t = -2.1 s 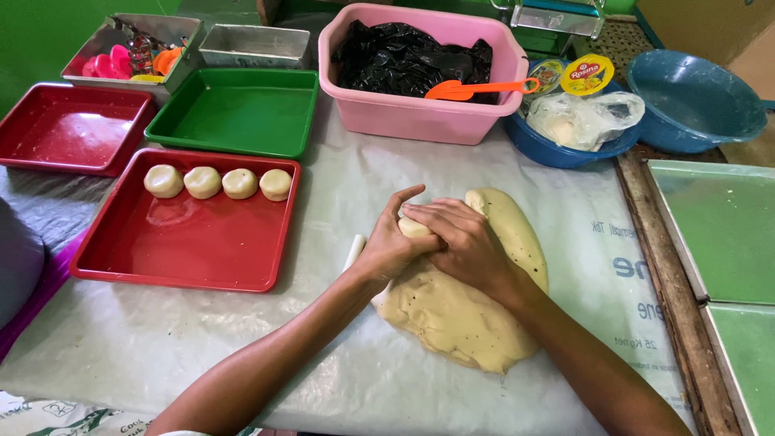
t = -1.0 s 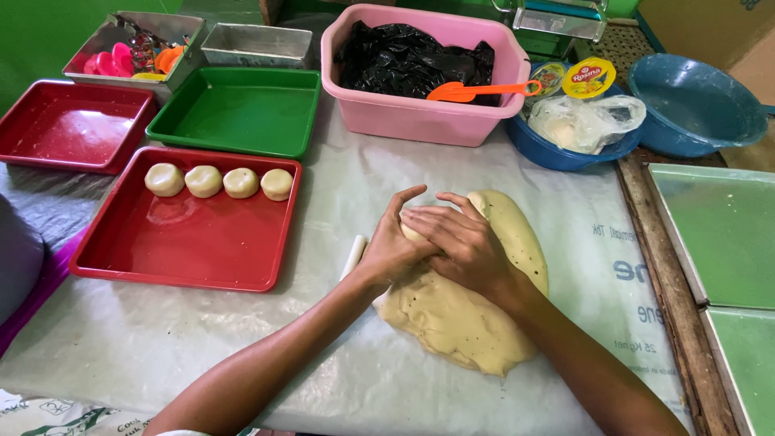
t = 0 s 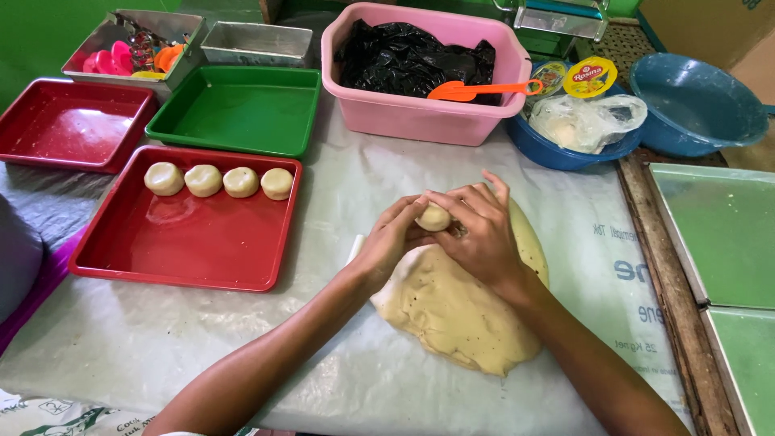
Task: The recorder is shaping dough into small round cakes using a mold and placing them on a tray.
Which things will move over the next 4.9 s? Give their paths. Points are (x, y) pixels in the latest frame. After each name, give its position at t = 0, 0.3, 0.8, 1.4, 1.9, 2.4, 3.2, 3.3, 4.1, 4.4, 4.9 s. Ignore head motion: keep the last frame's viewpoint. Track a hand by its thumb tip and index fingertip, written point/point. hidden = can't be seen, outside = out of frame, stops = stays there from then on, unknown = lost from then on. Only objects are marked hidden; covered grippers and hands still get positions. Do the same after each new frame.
small round dough cake: (434, 217) (425, 220) (442, 237) (444, 234) (430, 225) (429, 227) (427, 231) (422, 231) (430, 215) (440, 229) (443, 240)
left hand: (424, 195)/(435, 197) (422, 203)/(421, 182) (450, 239)/(422, 183) (453, 239)/(421, 190) (445, 238)/(402, 183) (431, 226)/(407, 183) (456, 246)/(439, 201) (448, 240)/(441, 203) (450, 221)/(449, 223) (454, 240)/(449, 239) (454, 235)/(435, 206)
right hand: (427, 220)/(426, 192) (409, 241)/(416, 190) (413, 251)/(414, 207) (414, 250)/(416, 225) (428, 243)/(413, 207) (420, 247)/(406, 214) (421, 250)/(419, 214) (419, 253)/(412, 216) (423, 239)/(429, 193) (421, 256)/(413, 207) (411, 255)/(407, 217)

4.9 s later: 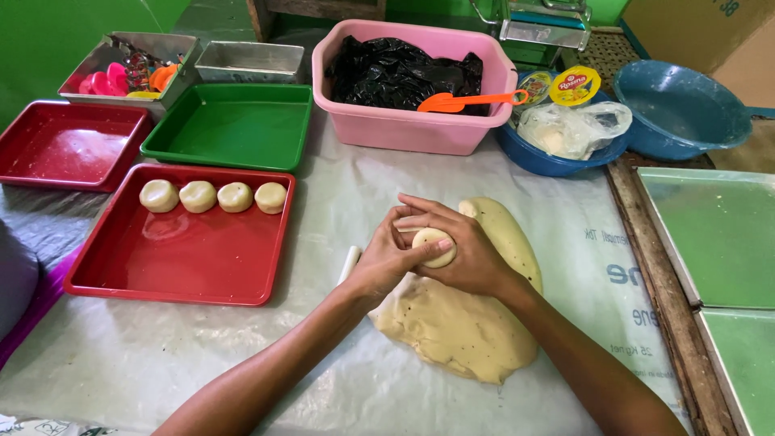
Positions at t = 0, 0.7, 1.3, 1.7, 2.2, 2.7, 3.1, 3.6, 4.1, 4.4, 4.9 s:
small round dough cake: (434, 247) (434, 243) (424, 233) (423, 234) (422, 231) (458, 183) (325, 155) (286, 136) (111, 232) stops
left hand: (444, 242)/(426, 214) (442, 243)/(424, 215) (440, 245)/(410, 205) (438, 249)/(407, 203) (441, 252)/(409, 200) (457, 275)/(449, 240) (518, 312)/(521, 272) (527, 298)/(533, 273) (543, 304)/(548, 269) (528, 316)/(540, 287) (428, 246)/(438, 224)
right hand: (402, 264)/(397, 226) (405, 258)/(411, 238) (430, 246)/(415, 217) (423, 255)/(412, 219) (426, 249)/(413, 219) (471, 207)/(469, 160) (328, 186)/(319, 138) (285, 155)/(281, 127) (289, 127)/(288, 105) (408, 175)/(406, 161) (468, 225)/(469, 215)

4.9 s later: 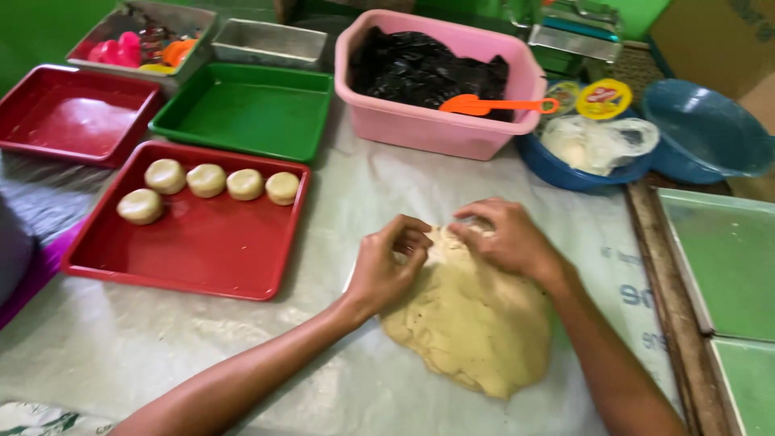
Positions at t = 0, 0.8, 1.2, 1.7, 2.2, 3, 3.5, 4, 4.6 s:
small lump of dough: hidden hidden (442, 225) (468, 230) (393, 231) (402, 246) (399, 238) (399, 240) (403, 255)
left hand: (420, 253)/(428, 231) (420, 221)/(420, 224) (428, 223)/(435, 234) (425, 218)/(435, 229) (373, 194)/(426, 196) (408, 216)/(413, 259) (419, 221)/(420, 260) (422, 229)/(424, 257) (417, 229)/(429, 227)
right hand: (457, 231)/(458, 221) (413, 218)/(426, 242) (449, 186)/(447, 232) (475, 168)/(464, 221) (411, 229)/(398, 211) (444, 254)/(446, 235) (454, 256)/(458, 251) (459, 241)/(461, 247) (453, 245)/(442, 243)

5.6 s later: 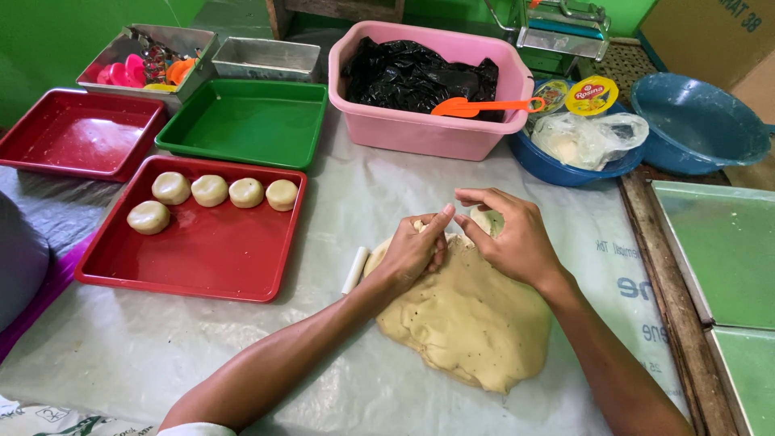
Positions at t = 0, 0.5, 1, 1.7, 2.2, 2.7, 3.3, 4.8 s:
small lump of dough: (423, 230) (428, 243) (438, 250) (437, 251) (436, 251) (439, 225) (513, 231) (428, 230)
left hand: (449, 208)/(441, 247) (434, 211)/(437, 241) (450, 235)/(460, 211) (444, 203)/(431, 256) (443, 235)/(448, 217) (422, 204)/(455, 199) (433, 197)/(460, 196) (439, 191)/(451, 219)
right hand: (460, 220)/(455, 195) (458, 220)/(451, 201) (464, 217)/(460, 204) (461, 220)/(458, 209) (461, 222)/(457, 213) (465, 217)/(465, 195) (473, 209)/(484, 230) (452, 224)/(461, 195)

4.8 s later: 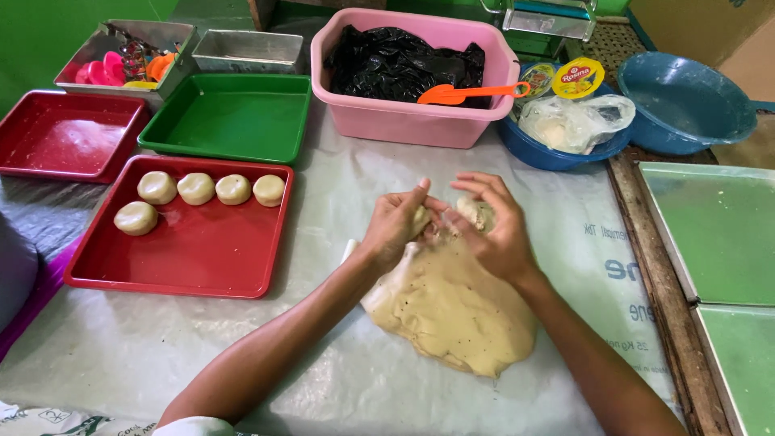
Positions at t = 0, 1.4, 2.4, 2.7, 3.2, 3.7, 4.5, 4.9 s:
left hand: (428, 180)/(441, 209) (421, 196)/(425, 227) (441, 214)/(447, 208) (431, 213)/(436, 224) (439, 207)/(430, 228) (437, 194)/(421, 233) (429, 203)/(429, 227) (406, 163)/(457, 205)
right hand: (442, 214)/(450, 184) (447, 218)/(442, 219) (446, 222)/(447, 209) (461, 206)/(458, 191) (461, 206)/(457, 199) (457, 210)/(454, 200) (465, 201)/(467, 189) (408, 239)/(405, 203)

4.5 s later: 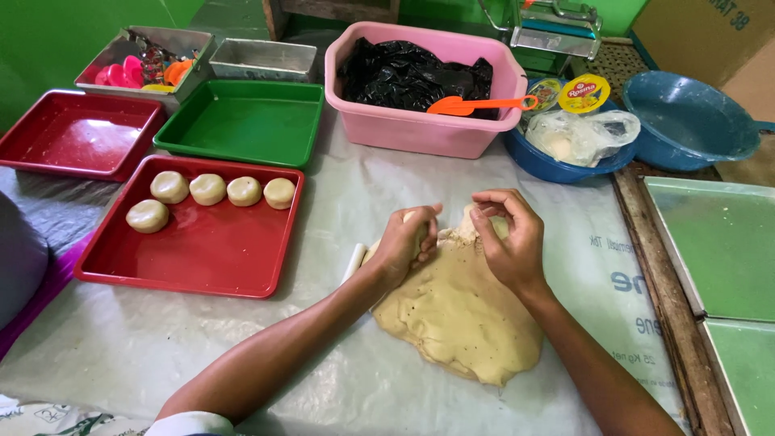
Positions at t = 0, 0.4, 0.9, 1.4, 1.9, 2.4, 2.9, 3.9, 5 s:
small lump of dough: (415, 228) (425, 237) (438, 250) (455, 266) (441, 258) (426, 238) (416, 227) (442, 221) (428, 227)
left hand: (435, 211)/(434, 235) (414, 170)/(463, 214) (391, 162)/(451, 171) (452, 204)/(486, 191) (434, 188)/(484, 197) (418, 176)/(425, 242) (396, 169)/(414, 236) (451, 193)/(447, 198) (447, 195)/(424, 242)
right hand: (471, 209)/(473, 198) (414, 245)/(412, 209) (434, 225)/(422, 204) (463, 233)/(469, 163) (451, 226)/(434, 178) (514, 197)/(481, 176) (451, 228)/(444, 216) (433, 234)/(455, 260) (449, 231)/(475, 251)

